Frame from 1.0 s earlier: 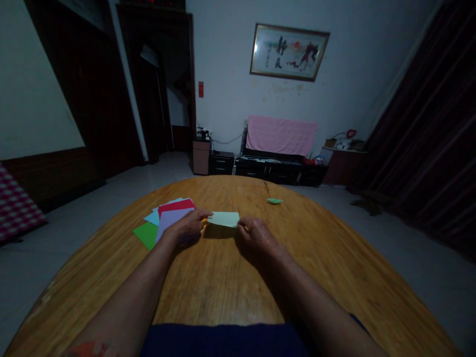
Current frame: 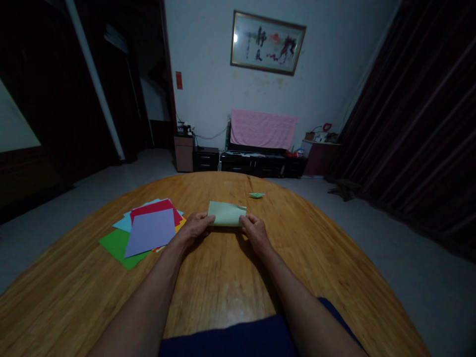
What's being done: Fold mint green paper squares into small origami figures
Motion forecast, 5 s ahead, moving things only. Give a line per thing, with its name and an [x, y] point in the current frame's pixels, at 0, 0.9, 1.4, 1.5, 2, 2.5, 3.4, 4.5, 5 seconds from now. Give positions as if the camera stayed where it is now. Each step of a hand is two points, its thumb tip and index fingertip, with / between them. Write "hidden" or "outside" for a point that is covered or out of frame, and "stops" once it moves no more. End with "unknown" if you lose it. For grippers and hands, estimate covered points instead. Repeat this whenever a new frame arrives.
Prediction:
mint green paper sheet: [226, 214] [228, 216] [229, 217] [228, 219] [227, 221] [227, 221] [227, 223] [232, 229] [232, 232]
right hand: [241, 216]/[239, 221] [238, 216]/[242, 205] [241, 213]/[238, 214] [241, 213]/[238, 215] [241, 215]/[239, 214] [242, 214]/[239, 214] [242, 217]/[241, 217] [249, 223]/[247, 226] [248, 225]/[246, 227]

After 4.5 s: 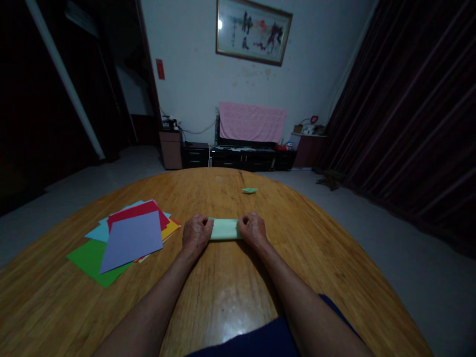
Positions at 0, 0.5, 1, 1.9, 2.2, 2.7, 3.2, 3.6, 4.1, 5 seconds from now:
left hand: [210, 219]/[210, 225] [211, 222]/[210, 227] [211, 224]/[211, 215] [220, 233]/[218, 229] [223, 237]/[218, 227] [222, 238]/[218, 225] [223, 238]/[218, 226] [230, 238]/[219, 226] [212, 239]/[206, 219] [222, 247]/[225, 240]
right hand: [242, 221]/[240, 225] [242, 223]/[240, 225] [240, 225]/[237, 222] [231, 236]/[231, 228] [229, 238]/[230, 229] [239, 239]/[231, 229] [244, 234]/[236, 225] [236, 239]/[231, 233] [238, 238]/[231, 233] [237, 240]/[233, 226]

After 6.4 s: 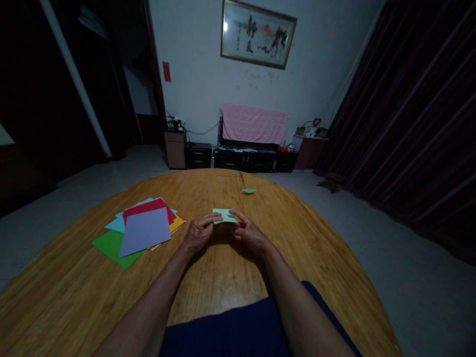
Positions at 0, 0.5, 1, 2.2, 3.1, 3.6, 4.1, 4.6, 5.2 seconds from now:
mint green paper sheet: [225, 215] [223, 215] [224, 217] [226, 221] [223, 232] stops
left hand: [216, 223]/[223, 222] [217, 217]/[218, 219] [219, 220]/[220, 223] [219, 218]/[218, 220] [220, 225]/[221, 228] [219, 226]/[220, 229] [219, 225]/[219, 227] [218, 228]/[219, 225] [217, 235]/[219, 231]
right hand: [232, 232]/[230, 212] [229, 224]/[226, 223] [230, 217]/[232, 207] [233, 217]/[230, 218] [228, 223]/[226, 224] [233, 227]/[230, 227] [231, 229]/[225, 228] [229, 231]/[225, 230] [227, 233]/[224, 230]

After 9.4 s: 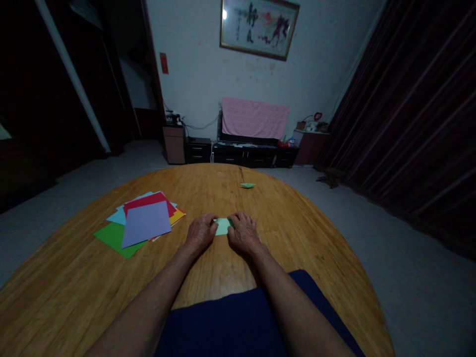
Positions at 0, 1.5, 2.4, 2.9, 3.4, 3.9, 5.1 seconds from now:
mint green paper sheet: [222, 226] [223, 215] [222, 218] [221, 218] [221, 221] [222, 220] [227, 226]
right hand: [231, 228]/[228, 220] [231, 230]/[227, 224] [229, 226]/[228, 229] [228, 227]/[227, 231] [229, 230]/[226, 234] [231, 227]/[230, 230] [237, 211]/[234, 207]

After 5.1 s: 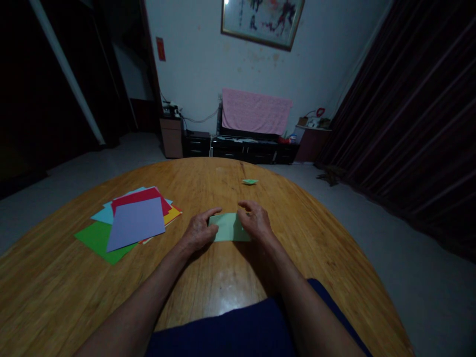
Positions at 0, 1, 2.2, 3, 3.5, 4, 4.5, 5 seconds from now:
mint green paper sheet: [228, 227] [228, 235] [231, 240] [232, 241] [232, 240] [230, 239] [228, 243] [227, 244]
left hand: [214, 227]/[221, 210] [222, 223]/[222, 225] [219, 230]/[234, 224] [218, 230]/[234, 230] [219, 232]/[233, 228] [224, 218]/[227, 223] [228, 229]/[218, 239] unknown
right hand: [240, 211]/[236, 205] [234, 222]/[234, 227] [234, 222]/[237, 228] [233, 222]/[236, 228] [233, 221]/[237, 227] [234, 221]/[237, 227] [231, 225]/[234, 231] [230, 227]/[235, 232]

